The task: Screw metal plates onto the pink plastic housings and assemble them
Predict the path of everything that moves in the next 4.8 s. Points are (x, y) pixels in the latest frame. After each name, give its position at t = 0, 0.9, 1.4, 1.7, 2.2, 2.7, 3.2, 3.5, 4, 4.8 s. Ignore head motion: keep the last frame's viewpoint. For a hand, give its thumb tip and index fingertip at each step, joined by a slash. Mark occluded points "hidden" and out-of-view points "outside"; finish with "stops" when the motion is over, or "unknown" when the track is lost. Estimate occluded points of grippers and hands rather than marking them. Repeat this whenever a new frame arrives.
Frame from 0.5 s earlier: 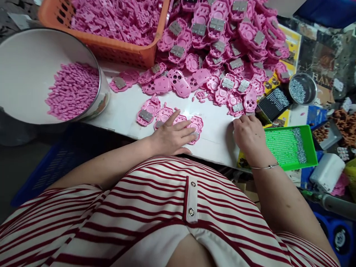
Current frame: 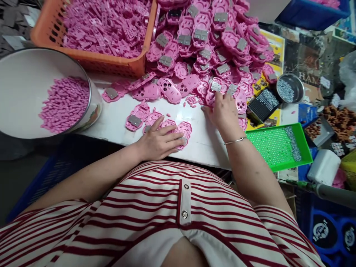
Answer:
pink housing with metal plate: (183, 135) (181, 134) (176, 131) stops
pink housing with metal plate: (215, 121) (197, 145) (190, 142) stops
pink housing with metal plate: (241, 102) (241, 102) (241, 102) (241, 102) (244, 98) (213, 146) (207, 141) (216, 145) (213, 143) (202, 148)
left hand: (178, 147)/(183, 142) (190, 155)/(196, 149) (184, 154)/(189, 145) (184, 154)/(189, 144) (185, 153)/(190, 144) (184, 153)/(189, 144) (192, 157)/(196, 148) (191, 157)/(194, 147) (203, 156)/(208, 148) (196, 159)/(200, 155)
right hand: (207, 105)/(215, 96) (222, 120)/(220, 120) (231, 126)/(231, 124) (234, 130)/(233, 128) (238, 109)/(246, 98) (215, 138)/(213, 137) (218, 142)/(207, 127) (207, 151)/(219, 144) (233, 130)/(230, 133) (207, 133)/(208, 134)

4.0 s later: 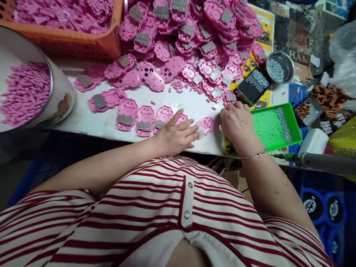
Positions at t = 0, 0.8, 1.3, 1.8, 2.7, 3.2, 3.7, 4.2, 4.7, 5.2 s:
pink housing with metal plate: (204, 128) (193, 134) stops
left hand: (194, 142)/(199, 133) (188, 145)/(191, 141) (189, 145)/(191, 140) (188, 144)/(191, 139) (189, 144)/(192, 138) (190, 144)/(191, 138) (189, 144)/(191, 136) (168, 130)/(169, 124) stops
right hand: (224, 113)/(222, 117) (197, 117)/(199, 119) (200, 113)/(201, 114) (204, 99)/(200, 99) (178, 107)/(181, 107) (177, 109)/(180, 108) (215, 107)/(215, 108) (165, 94)/(172, 99) (164, 99)/(169, 100) (171, 81)/(175, 85)

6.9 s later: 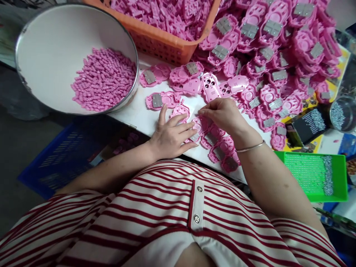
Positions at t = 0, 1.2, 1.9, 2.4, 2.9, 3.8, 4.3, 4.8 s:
handful of small pink plastic parts: hidden hidden hidden hidden outside (169, 104) (184, 107) (183, 114)
left hand: (196, 143)/(197, 131) (201, 142)/(202, 127) (190, 41)/(189, 4) outside unknown
right hand: (199, 110)/(202, 113) (221, 98)/(215, 100) (242, 112)/(236, 114) (262, 126)/(255, 124) (236, 115)/(230, 115) (195, 82)/(192, 80) (194, 110)/(189, 99) (195, 101)/(192, 96)

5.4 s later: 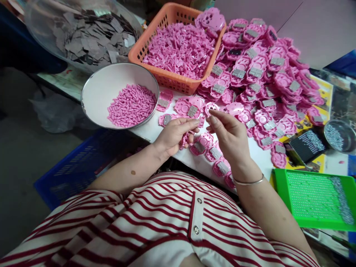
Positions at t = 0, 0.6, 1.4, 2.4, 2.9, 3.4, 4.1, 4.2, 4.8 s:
handful of small pink plastic parts: (186, 139) (173, 144) hidden hidden hidden (174, 149) (184, 152) (184, 153) hidden
left hand: (202, 121)/(200, 127) (188, 129)/(187, 132) (173, 141)/(182, 135) (172, 141)/(181, 136) (173, 141)/(182, 136) (189, 128)/(191, 120) (197, 130)/(199, 134) (200, 132)/(199, 139) (203, 137)/(200, 146)
right hand: (209, 118)/(204, 115) (194, 139)/(190, 133) (193, 129)/(191, 129) (195, 131)/(192, 129) (192, 133)/(191, 128) (188, 137)/(186, 129) (194, 139)/(194, 134) (197, 137)/(195, 134) (210, 138)/(208, 133)

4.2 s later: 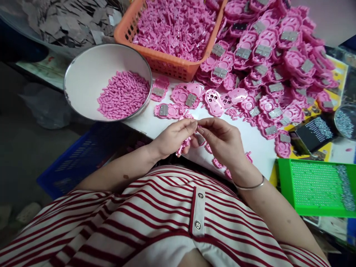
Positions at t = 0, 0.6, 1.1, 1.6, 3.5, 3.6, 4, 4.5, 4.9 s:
handful of small pink plastic parts: (183, 145) hidden hidden hidden (203, 139) (204, 141) (210, 142) (205, 152) (203, 154)
left hand: (200, 122)/(200, 130) (204, 127)/(201, 137) (192, 142)/(200, 135) (191, 143)/(199, 136) (223, 113)/(220, 113) (226, 107)/(222, 112) (233, 121)/(218, 135) (231, 134)/(225, 136) (233, 136)/(217, 143)
right hand: (197, 127)/(195, 124) (211, 128)/(209, 123) (212, 128)/(209, 125) (211, 132)/(208, 130) (215, 133)/(212, 123) (209, 137)/(206, 130) (220, 134)/(216, 127) (230, 142)/(227, 139) (227, 145)/(227, 142)

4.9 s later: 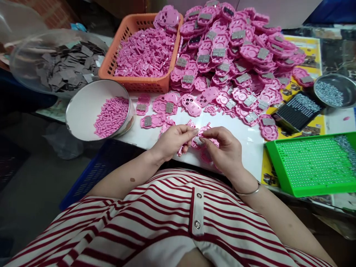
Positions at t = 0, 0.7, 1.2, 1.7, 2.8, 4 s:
handful of small pink plastic parts: (181, 150) hidden hidden hidden (189, 150) (197, 153)
left hand: (203, 128)/(194, 137) (189, 147)/(198, 143) (190, 147)/(199, 141) (192, 147)/(200, 141) (200, 117)/(207, 123) (215, 133)/(216, 125)
right hand: (201, 137)/(201, 135) (211, 133)/(208, 131) (210, 132)/(206, 129) (210, 134)/(208, 131) (193, 147)/(189, 136) (212, 139)/(223, 134)

